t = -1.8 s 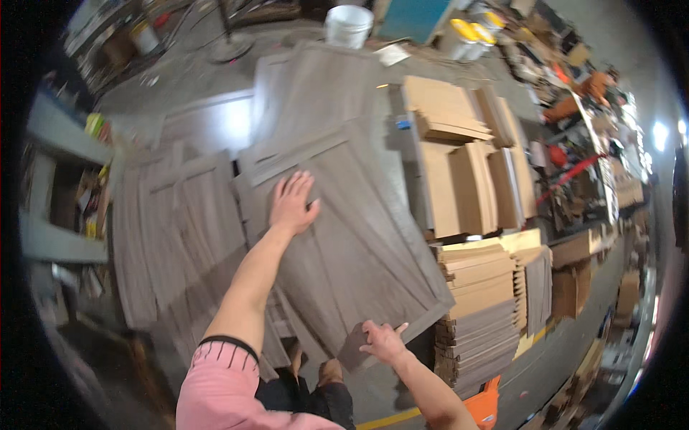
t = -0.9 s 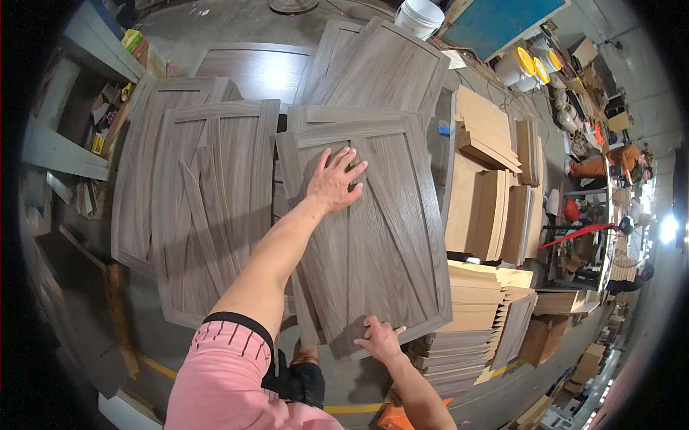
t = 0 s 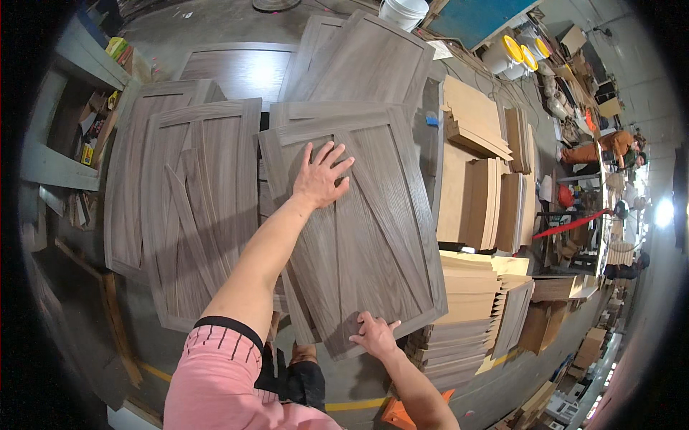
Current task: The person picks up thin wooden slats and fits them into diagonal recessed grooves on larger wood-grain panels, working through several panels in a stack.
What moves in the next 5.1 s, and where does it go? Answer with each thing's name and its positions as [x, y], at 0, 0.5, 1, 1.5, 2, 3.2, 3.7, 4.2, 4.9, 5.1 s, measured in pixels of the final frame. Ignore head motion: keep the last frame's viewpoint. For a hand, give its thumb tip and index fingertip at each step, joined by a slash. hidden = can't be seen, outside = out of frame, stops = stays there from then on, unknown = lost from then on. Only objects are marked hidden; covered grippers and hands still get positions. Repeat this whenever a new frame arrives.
gray pointed wooden slat: [329, 247] [327, 251] [322, 257] [326, 246] [331, 246] [327, 249] [321, 252] [326, 248] [341, 245] [330, 268]
left hand: [346, 181]/[351, 159] [339, 177]/[346, 155] [334, 173]/[344, 154] [331, 170]/[342, 152] [333, 173]/[344, 154] [341, 178]/[346, 156] [341, 175]/[340, 152] [342, 173]/[337, 149] [334, 306]/[336, 279] [321, 308]/[316, 273]
right hand: [352, 338]/[361, 321] [350, 338]/[358, 321] [348, 339]/[355, 318] [345, 337]/[351, 315] [347, 339]/[351, 315] [350, 338]/[358, 322] [344, 339]/[359, 320] [343, 335]/[357, 316] [379, 287]/[394, 274] [389, 276]/[408, 262]

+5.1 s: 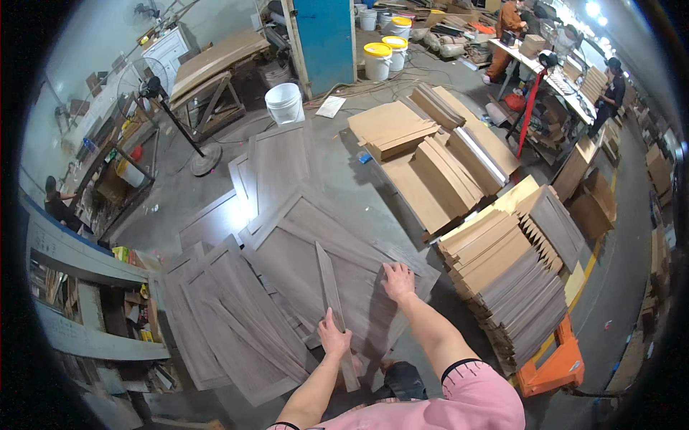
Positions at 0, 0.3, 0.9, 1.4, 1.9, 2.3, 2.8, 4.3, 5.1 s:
gray pointed wooden slat: [334, 301] [330, 319] [324, 327] [338, 308] [353, 297] [267, 327] [243, 369] hidden hidden
gray pointed wooden slat: [339, 249] [343, 244] [334, 256] [349, 297] [359, 314] [280, 334] [262, 333] hidden hidden
left hand: [348, 331]/[327, 309] [350, 346]/[324, 327] [344, 342]/[317, 330] [355, 321]/[336, 311] [376, 325]/[386, 327] [305, 340]/[313, 342] [257, 373]/[252, 370] [351, 336]/[342, 322] [628, 252]/[621, 248]
right hand: [382, 282]/[387, 263] [388, 280]/[390, 263] [384, 278]/[388, 273] [366, 335]/[359, 332] [369, 359]/[377, 339] [356, 361]/[354, 344] [429, 349]/[431, 346] [458, 366]/[457, 365] [492, 328]/[489, 329]

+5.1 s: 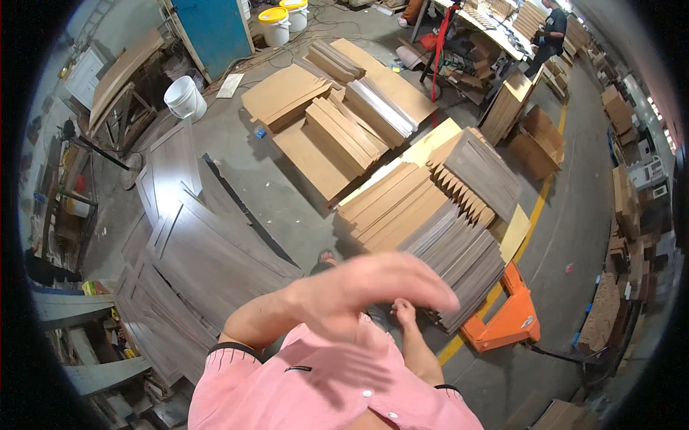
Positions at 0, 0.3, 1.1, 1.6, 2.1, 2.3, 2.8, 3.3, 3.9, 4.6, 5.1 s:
gray pointed wooden slat: hidden hidden hidden hidden hidden hidden [328, 57] [328, 57] [328, 57] [350, 69] [379, 99]
left hand: [377, 357]/[435, 303] [256, 354]/[460, 322] [212, 121]/[242, 129] [224, 135]/[227, 126] [181, 104]/[184, 101] [190, 82]/[192, 80] [239, 37]/[242, 36] [272, 59]/[273, 59] [273, 48]/[276, 49] stops
right hand: [396, 296]/[394, 296] [401, 293]/[400, 294] [357, 221]/[356, 221] [347, 199]/[348, 204] [258, 123]/[263, 126] [271, 131]/[275, 135] [278, 86]/[281, 89] [302, 83]/[305, 87] [338, 77]/[346, 75] [324, 81]/[329, 85] [350, 98]/[347, 110]

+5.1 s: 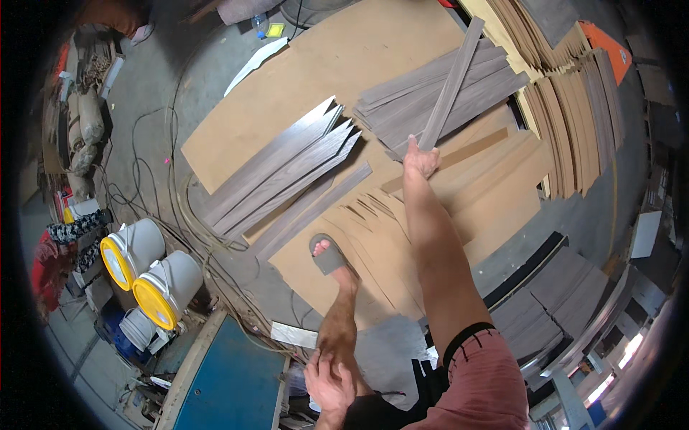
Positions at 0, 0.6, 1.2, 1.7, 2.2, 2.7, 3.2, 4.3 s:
gray pointed wooden slat: [452, 84] [453, 89] [358, 238] [377, 358] [375, 350] [365, 351] [341, 386] hidden
gray slat with tan back: hidden hidden [502, 207] [502, 207] [514, 200] [496, 217] [576, 289] [635, 337]
left hand: [344, 364]/[331, 354] [350, 365]/[337, 354] [366, 367]/[356, 358] [373, 367]/[358, 354] [366, 366]/[354, 355] [365, 362]/[356, 350] [376, 352]/[368, 342] [537, 308]/[520, 293]
right hand: [412, 138]/[432, 150] [421, 148]/[434, 156] [403, 300]/[416, 288] [425, 344]/[426, 326] [468, 223]/[466, 227] [476, 243]/[472, 243] [521, 335]/[514, 331] [593, 362]/[587, 363]

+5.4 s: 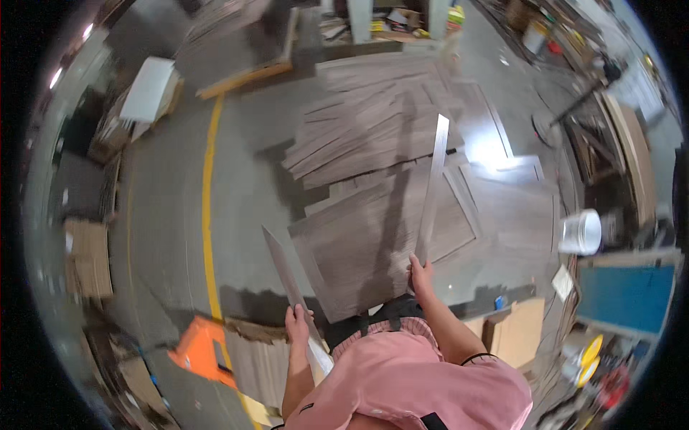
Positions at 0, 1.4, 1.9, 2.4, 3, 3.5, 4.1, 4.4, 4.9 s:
gray pointed wooden slat: [296, 299] [371, 170] [371, 170] [371, 170] [371, 170] [371, 170] [371, 170] [371, 170] [379, 171]
gray slat with tan back: [433, 188] [397, 253] [376, 217] [397, 244] [398, 260] [408, 251] [409, 257] stops
left hand: [297, 304]/[303, 308] [384, 171]/[395, 159] [383, 196]/[407, 203] [414, 227]/[436, 235] [424, 231]/[449, 234] [421, 229]/[447, 228] [435, 221]/[448, 217] [409, 165]/[419, 147] [410, 173]/[428, 150]
right hand: [410, 254]/[412, 260] [338, 278]/[346, 293] [341, 256]/[357, 265] [361, 270]/[371, 283] [354, 276]/[365, 289] [352, 278]/[364, 290] [353, 262]/[370, 279] [337, 264]/[351, 275] [326, 224]/[342, 237]

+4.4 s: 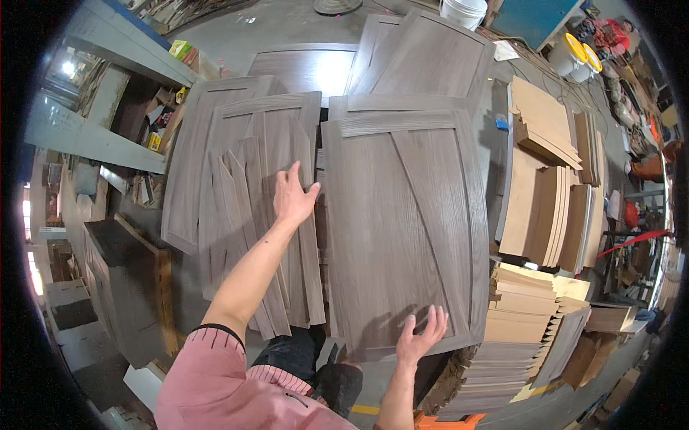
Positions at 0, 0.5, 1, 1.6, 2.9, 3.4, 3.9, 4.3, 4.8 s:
gray pointed wooden slat: [308, 228] [311, 244] [392, 272] [382, 249] [387, 272] [397, 284] [389, 272] [390, 272] [382, 259]
left hand: [314, 185]/[293, 162] [327, 195]/[302, 154] [393, 221]/[393, 187] [383, 188]/[387, 158] [378, 165]/[382, 136] unknown
right hand: [412, 319]/[432, 308] [360, 330]/[386, 316] [361, 336]/[390, 325] [360, 312]/[385, 304] [362, 301]/[387, 298] [362, 299]/[386, 295] [362, 299]/[387, 296] [362, 298]/[387, 297] [365, 307]/[384, 301]

